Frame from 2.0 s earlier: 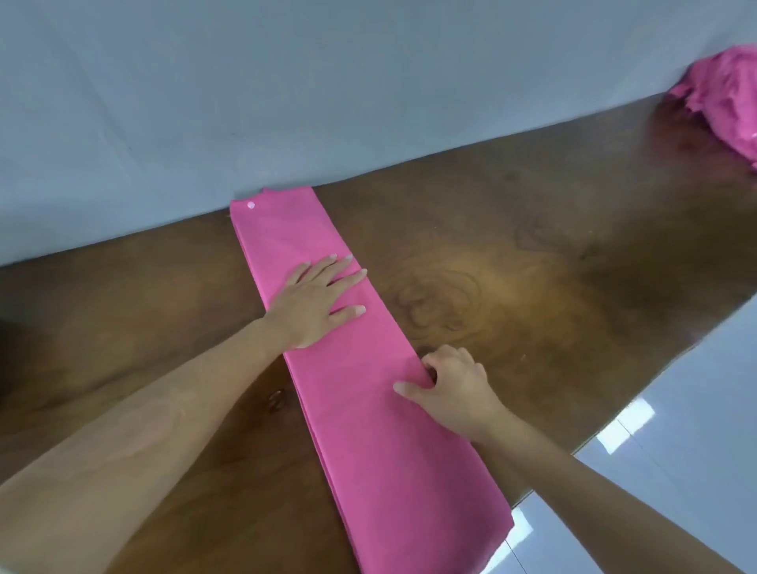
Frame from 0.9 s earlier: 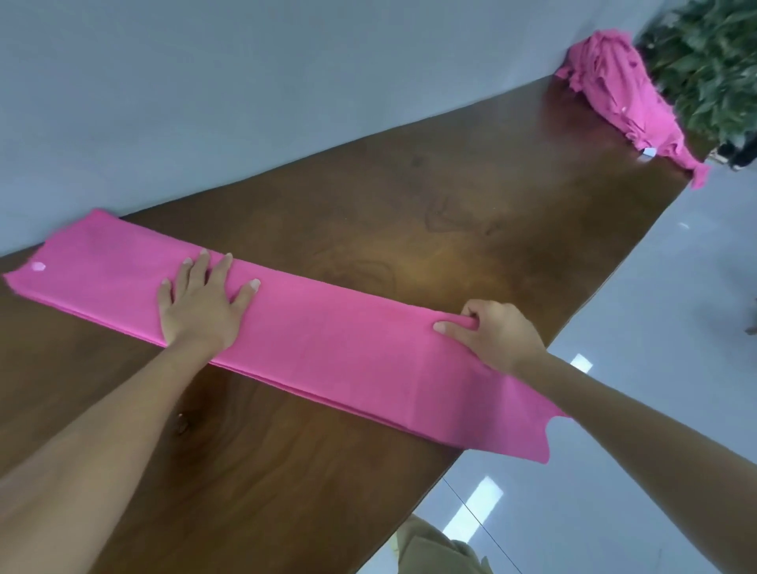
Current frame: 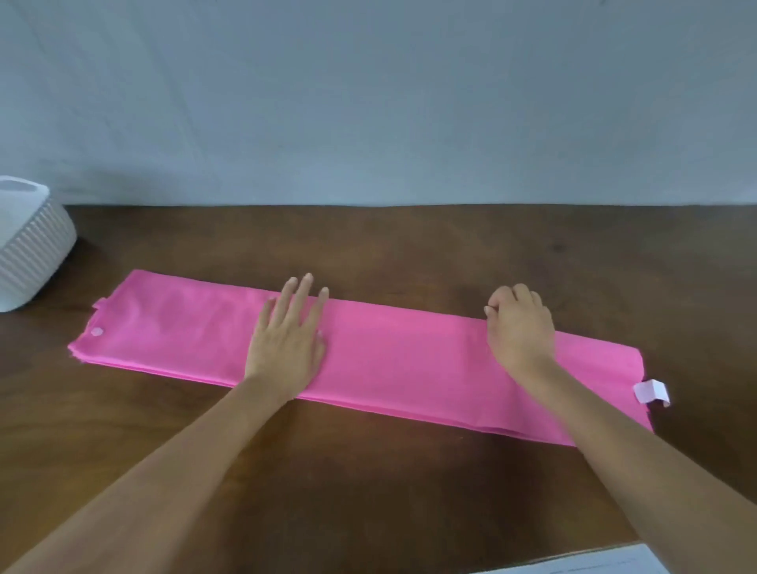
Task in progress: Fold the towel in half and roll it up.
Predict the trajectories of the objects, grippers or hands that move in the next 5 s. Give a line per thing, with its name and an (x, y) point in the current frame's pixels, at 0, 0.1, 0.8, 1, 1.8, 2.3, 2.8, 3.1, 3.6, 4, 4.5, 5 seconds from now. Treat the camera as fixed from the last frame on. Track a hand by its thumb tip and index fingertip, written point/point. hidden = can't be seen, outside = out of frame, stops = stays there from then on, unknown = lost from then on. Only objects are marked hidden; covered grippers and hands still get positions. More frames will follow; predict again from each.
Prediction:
left hand: (317, 330)/(318, 290) (336, 339)/(347, 306) (248, 323)/(242, 281) (204, 314)/(197, 274) (284, 324)/(285, 288) (325, 337)/(327, 298) (329, 340)/(329, 303) (333, 348)/(319, 310) (343, 438)/(305, 391) (351, 483)/(306, 447) (417, 494)/(367, 475) (607, 443)/(567, 430)
right hand: (495, 311)/(496, 313) (463, 314)/(453, 316) (320, 331)/(351, 299) (320, 333)/(351, 298) (324, 327)/(356, 297) (435, 360)/(461, 323) (576, 386)/(587, 342) (594, 392)/(601, 345) (594, 392)/(603, 344) (598, 394)/(601, 348) (600, 393)/(603, 346) (665, 396)/(610, 358)

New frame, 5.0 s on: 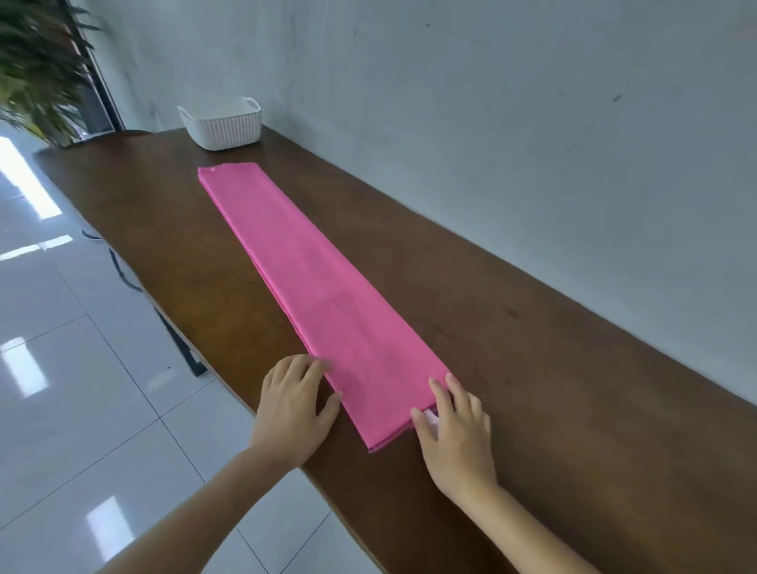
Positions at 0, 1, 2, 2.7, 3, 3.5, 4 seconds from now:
pink towel: (313, 284) (315, 287) (309, 297) stops
left hand: (341, 389)/(333, 366) (420, 422)/(408, 417) (377, 453)/(370, 460) (379, 430)/(370, 441) (380, 440)/(378, 449) (382, 454)/(379, 448) (378, 419)/(360, 426)
right hand: (416, 407)/(430, 378) (436, 391)/(420, 395) (402, 448)/(395, 438) (406, 423)/(399, 423) (414, 418)/(402, 414) (414, 451)/(406, 434) (410, 419)/(406, 413)

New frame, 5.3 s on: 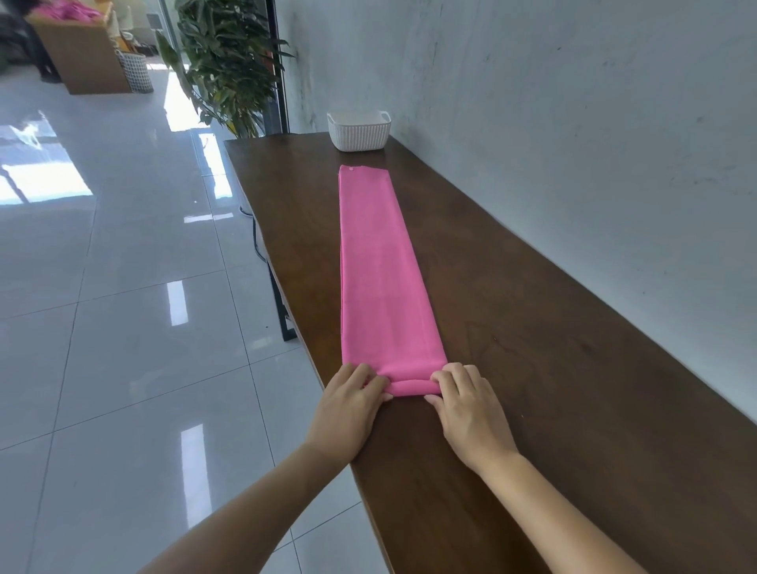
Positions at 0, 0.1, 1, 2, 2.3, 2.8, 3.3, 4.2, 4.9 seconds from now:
pink towel: (382, 278) (382, 277) (379, 278) (373, 282) (374, 280) (375, 287) (375, 283) (374, 297) (372, 291)
left hand: (390, 385)/(383, 388) (388, 375)/(381, 382) (385, 385)/(385, 377) (370, 386)/(368, 382) (366, 382)/(365, 375) (358, 365)/(358, 367) (364, 375)/(355, 362) (358, 361)/(356, 368) (364, 366)/(358, 359)
right hand: (429, 398)/(437, 385) (427, 388)/(435, 380) (422, 373)/(431, 374) (411, 360)/(416, 367) (408, 357)/(422, 366) (404, 376)/(415, 365) (408, 348)/(421, 358) (408, 374)/(412, 365) (410, 348)/(415, 350)

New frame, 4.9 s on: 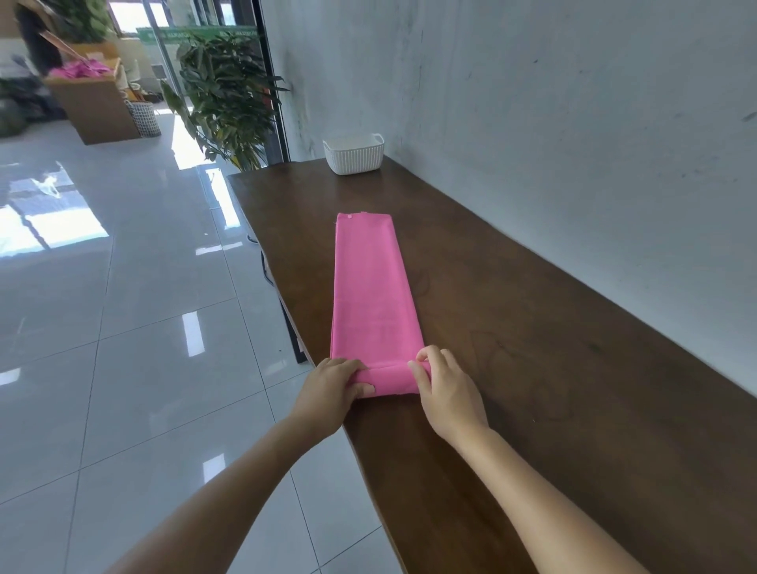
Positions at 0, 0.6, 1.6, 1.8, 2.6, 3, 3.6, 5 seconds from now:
pink towel: (374, 307) (372, 324) (373, 319) (371, 322) (371, 323) (369, 332) (372, 333) (378, 342)
left hand: (371, 380)/(365, 374) (381, 386)/(360, 396) (376, 392)/(362, 387) (374, 385)/(361, 391) (367, 396)/(361, 377) (355, 384)/(355, 382) (353, 376)/(354, 371) (365, 387)/(358, 361)
right hand: (414, 360)/(420, 362) (417, 411)/(428, 371) (422, 365)/(426, 362) (418, 381)/(423, 361) (417, 352)/(430, 359) (411, 377)/(418, 362) (411, 355)/(421, 364) (405, 357)/(421, 365)

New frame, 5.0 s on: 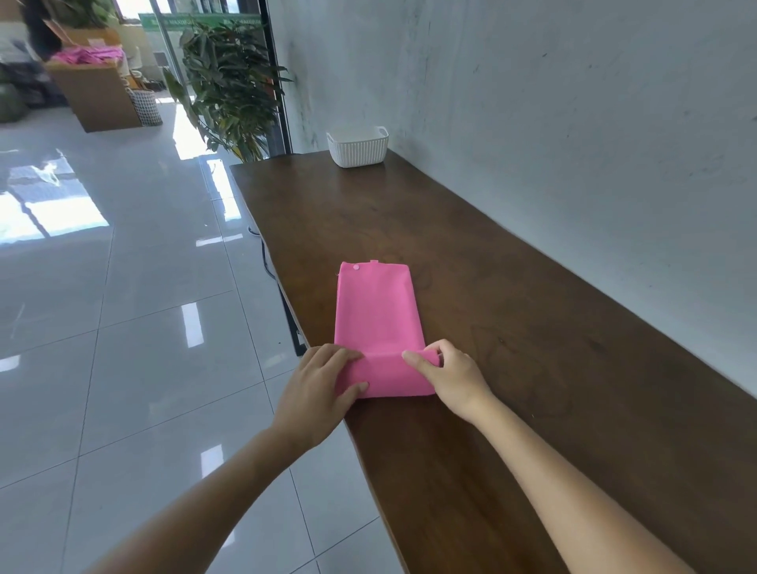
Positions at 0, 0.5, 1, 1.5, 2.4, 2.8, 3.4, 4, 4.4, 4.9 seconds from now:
pink towel: (380, 335) (380, 332) (385, 353) (388, 349) (385, 362) (385, 359) (385, 342) (386, 324) (387, 314) (378, 301)
left hand: (365, 380)/(359, 354) (364, 382)/(358, 344) (371, 387)/(364, 377) (367, 360)/(358, 343) (371, 385)/(358, 367) (369, 359)/(367, 338) (374, 349)/(366, 334) (369, 314)/(375, 306) (381, 336)/(374, 295) (376, 290)/(369, 292)
right hand: (406, 351)/(422, 359) (398, 363)/(415, 334) (409, 396)/(425, 349) (412, 365)/(422, 360) (406, 393)/(424, 340) (404, 367)/(422, 337) (409, 335)/(425, 317) (398, 299)/(412, 314) (403, 279)/(414, 297) (400, 268)/(408, 283)

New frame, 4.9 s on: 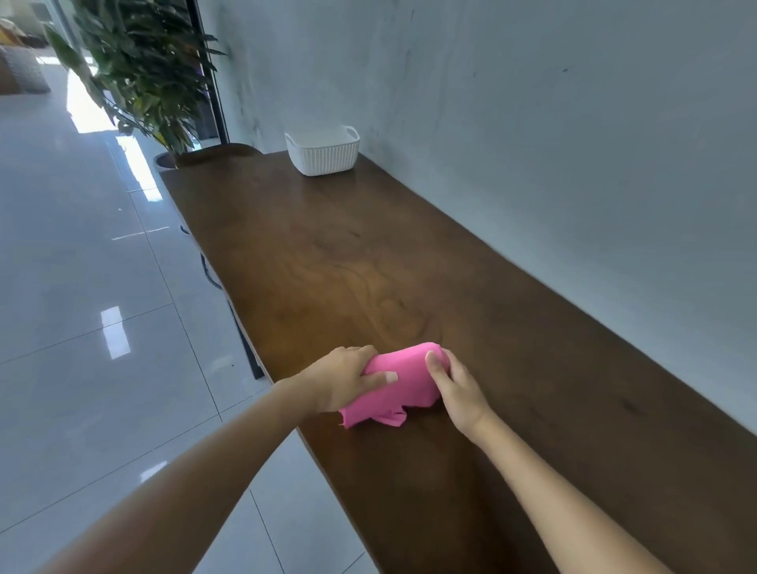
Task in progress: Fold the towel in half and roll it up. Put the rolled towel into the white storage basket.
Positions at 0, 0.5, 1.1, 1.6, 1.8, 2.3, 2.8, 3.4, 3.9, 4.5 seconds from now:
pink towel: (396, 382) (355, 366) (232, 328) (172, 307) (173, 311) (198, 315) (200, 313) (221, 311) (208, 299) (198, 232)
left hand: (395, 372)/(380, 365) (395, 361)/(372, 313) (231, 280)/(237, 270) (170, 252)/(164, 251) (176, 258)/(167, 254) (200, 262)/(191, 253) (223, 277)/(223, 252) (203, 273)/(233, 264) (210, 332)/(212, 286) (184, 251)/(199, 215)
right hand: (428, 347)/(424, 348) (382, 296)/(389, 311) (275, 273)/(272, 292) (246, 281)/(240, 305) (257, 258)/(243, 271) (263, 271)/(254, 245) (224, 278)/(242, 252) (229, 282)/(250, 239) (211, 260)/(237, 221) (202, 225)/(205, 208)

